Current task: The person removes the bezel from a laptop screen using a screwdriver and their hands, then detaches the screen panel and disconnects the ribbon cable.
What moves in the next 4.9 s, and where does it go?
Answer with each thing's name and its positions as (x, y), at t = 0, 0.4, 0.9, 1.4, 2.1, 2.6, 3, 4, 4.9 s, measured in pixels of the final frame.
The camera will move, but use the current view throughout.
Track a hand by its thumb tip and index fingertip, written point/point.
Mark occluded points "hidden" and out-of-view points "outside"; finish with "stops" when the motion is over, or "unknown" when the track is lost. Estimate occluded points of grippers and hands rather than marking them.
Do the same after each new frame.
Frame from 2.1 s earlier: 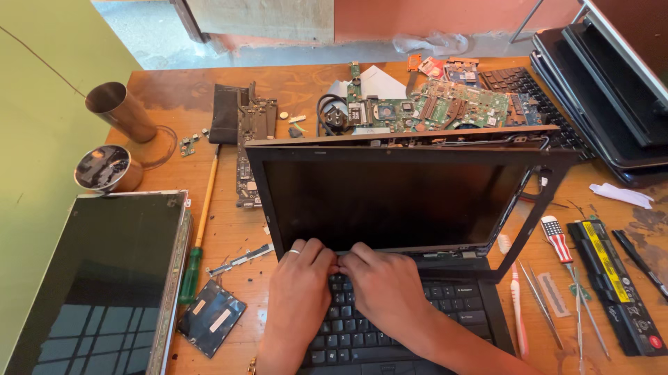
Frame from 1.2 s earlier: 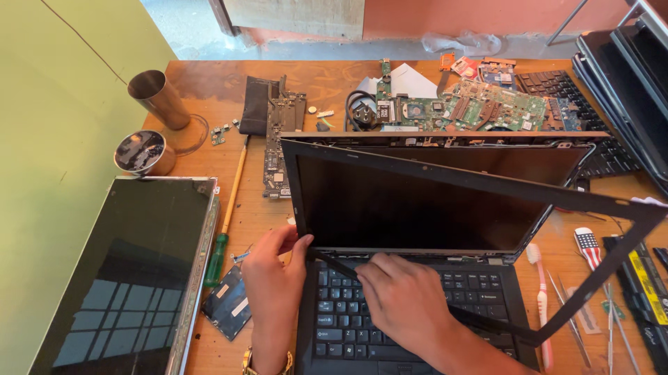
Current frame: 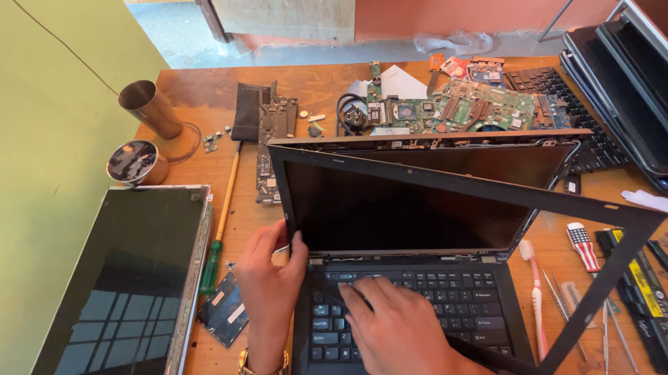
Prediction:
black plastic screen bezel: (444, 253) (446, 253) (443, 256) (425, 257) (400, 331) (424, 343) (424, 347) (411, 341) (411, 341)
pink and white toothbrush: (536, 296) (536, 296) (536, 296) (536, 296) (536, 296) (536, 296) (536, 296) (536, 296) (382, 319)
left hand: (298, 234)/(286, 221) (302, 227)/(283, 215) (297, 225)/(281, 201) (294, 233)/(282, 210) (275, 345)/(284, 325) (281, 353)/(276, 335) (292, 353)/(286, 329) (301, 345)/(283, 316) (303, 363)/(283, 323)
right hand: (351, 325)/(347, 290) (351, 328)/(347, 291) (354, 333)/(347, 296) (361, 331)/(348, 304) (399, 351)/(395, 312) outside/(421, 349) (487, 366)/(499, 343) (547, 319)/(562, 323) (472, 345)/(486, 324)

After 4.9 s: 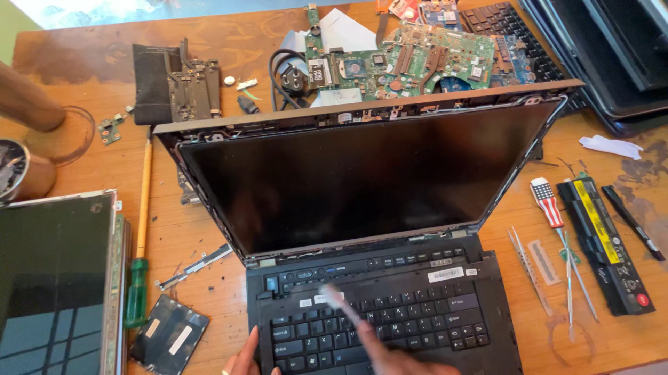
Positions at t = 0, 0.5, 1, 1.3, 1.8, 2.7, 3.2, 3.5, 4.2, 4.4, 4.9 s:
black plastic screen bezel: (386, 328) (386, 328) (386, 328) (386, 328) (386, 328) (393, 339) (523, 248) outside (663, 176) stops
pink and white toothbrush: (356, 319) (340, 318) (540, 310) (479, 314) (296, 334) (571, 279) (571, 279) (571, 279) (571, 279) (571, 279) (616, 279)
left hand: (279, 364)/(250, 326) (275, 358)/(259, 326) (267, 357)/(250, 328) (275, 364)/(254, 330) (276, 370)/(252, 329) (256, 364)/(231, 338) (245, 366)/(227, 337) (245, 364)/(228, 335) (254, 357)/(227, 337) (246, 352)/(218, 328) (238, 334)/(199, 300)
right hand: (454, 330)/(466, 306) (374, 354)/(361, 320) (553, 347)/(550, 303) (505, 347)/(506, 303) (333, 374)/(302, 323) (523, 323)/(521, 306) outside outside (638, 260)/(632, 282) (550, 286)/(571, 304) (608, 285)/(619, 281)

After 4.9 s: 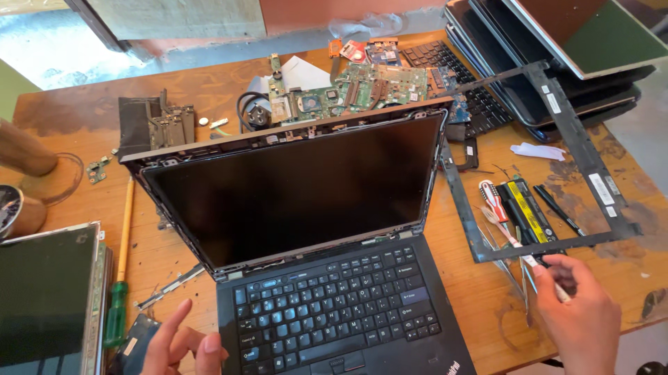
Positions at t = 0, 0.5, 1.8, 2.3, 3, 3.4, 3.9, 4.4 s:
pink and white toothbrush: (525, 255) (483, 250) stops
screwdriver with American flag handle: (504, 223) (504, 223) (555, 222) (534, 239) (549, 198) (545, 205) (543, 208) (554, 198)
left hand: (214, 333)/(179, 306) (203, 279)/(176, 251) (217, 268)/(199, 247) (200, 258)/(178, 240) (420, 136)/(407, 98) (429, 130)/(407, 115) stops
right hand: (538, 268)/(549, 263) (522, 245)/(532, 246) (516, 245)/(523, 223) (533, 250)/(536, 231) (569, 242)/(587, 231) (567, 252)/(626, 248) (561, 263)/(634, 261) (573, 258)/(620, 248)

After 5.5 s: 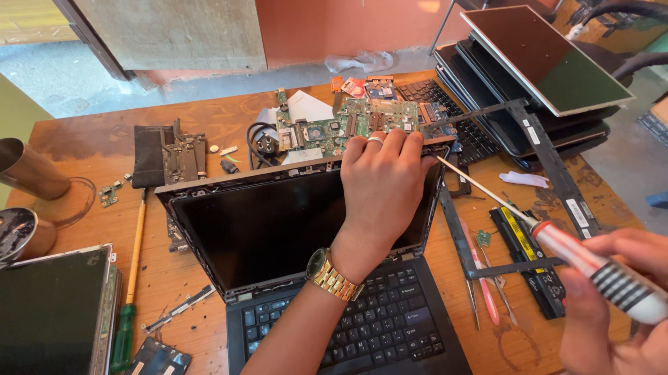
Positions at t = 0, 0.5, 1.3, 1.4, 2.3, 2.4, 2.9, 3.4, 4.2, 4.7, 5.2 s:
screwdriver with American flag handle: (538, 227) (545, 224) (485, 246) (415, 270) (354, 331) (373, 331) (589, 279) (516, 235) (519, 225) (526, 227) (528, 229)
left hand: (433, 162)/(416, 146) (433, 162)/(416, 147) (434, 159)/(419, 142) (435, 156)/(420, 142) (437, 157)/(418, 141) (437, 155)/(419, 139) (435, 158)/(417, 140) (430, 158)/(414, 141) (429, 162)/(415, 142) (451, 245)/(440, 208) (442, 254)/(430, 202)
right hand: (553, 268)/(606, 244) (556, 268)/(601, 246) (533, 266)/(599, 222) (498, 269)/(543, 217) (382, 332)/(363, 317) (398, 325)/(385, 316) (559, 251)/(582, 255) (494, 216)/(514, 222) (491, 206)/(523, 209) (499, 206)/(529, 219) (497, 205)/(529, 219)

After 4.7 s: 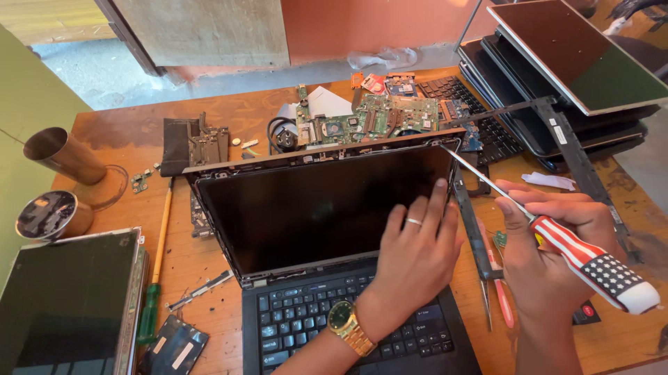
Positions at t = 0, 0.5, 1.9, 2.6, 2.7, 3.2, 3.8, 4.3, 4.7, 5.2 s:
screwdriver with American flag handle: (535, 221) (538, 223) (541, 211) (517, 210) (517, 212) (490, 218) (502, 220) (506, 218) (551, 215) (606, 263)
left hand: (461, 239)/(450, 202) (452, 249)/(441, 196) (449, 249)/(439, 197) (462, 181)/(469, 155) (466, 174)/(473, 157) (478, 168)/(454, 165) (470, 193)/(475, 170) (492, 180)/(467, 198) (475, 182)/(444, 204) (461, 191)/(459, 180)
right hand: (508, 199)/(539, 213) (506, 198)/(539, 213) (505, 191)/(548, 192) (489, 188)/(500, 194) (484, 196)/(499, 194) (466, 201)/(487, 204) (475, 201)/(496, 200) (469, 207)/(498, 204) (515, 194)/(530, 193) (557, 242)/(574, 248)

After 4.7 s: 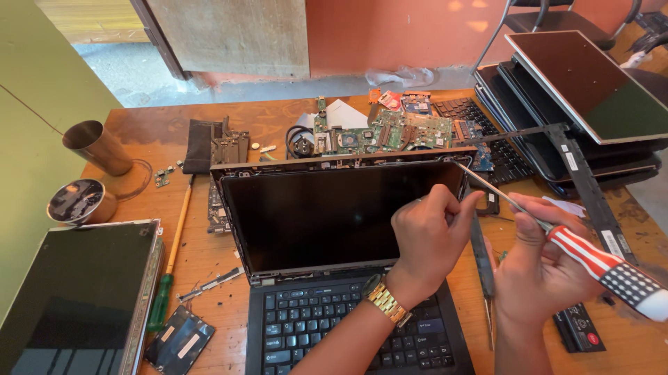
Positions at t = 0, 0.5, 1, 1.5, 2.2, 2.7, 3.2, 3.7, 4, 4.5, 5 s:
screwdriver with American flag handle: (553, 231) (605, 281) (588, 352) (513, 347) (539, 353) (514, 344) (488, 337) (490, 340) (488, 340) (479, 345) (476, 347)
left hand: (483, 196)/(452, 214) (468, 203)/(467, 192) (301, 285)/(299, 291) (197, 351)/(190, 347) (193, 354)/(185, 351) (189, 355)/(181, 363) (238, 325)/(226, 322) (345, 289)/(335, 285) (409, 299)/(402, 298) (451, 319)/(460, 297) (450, 305)/(456, 290)
right hand: (520, 209)/(534, 209) (559, 258)/(575, 265) (554, 330)/(558, 327) (480, 325)/(488, 326) (516, 329)/(529, 338) (491, 320)/(505, 327) (467, 321)/(478, 319) (471, 321)/(482, 319) (470, 324)/(479, 319) (459, 331)/(472, 326) outside

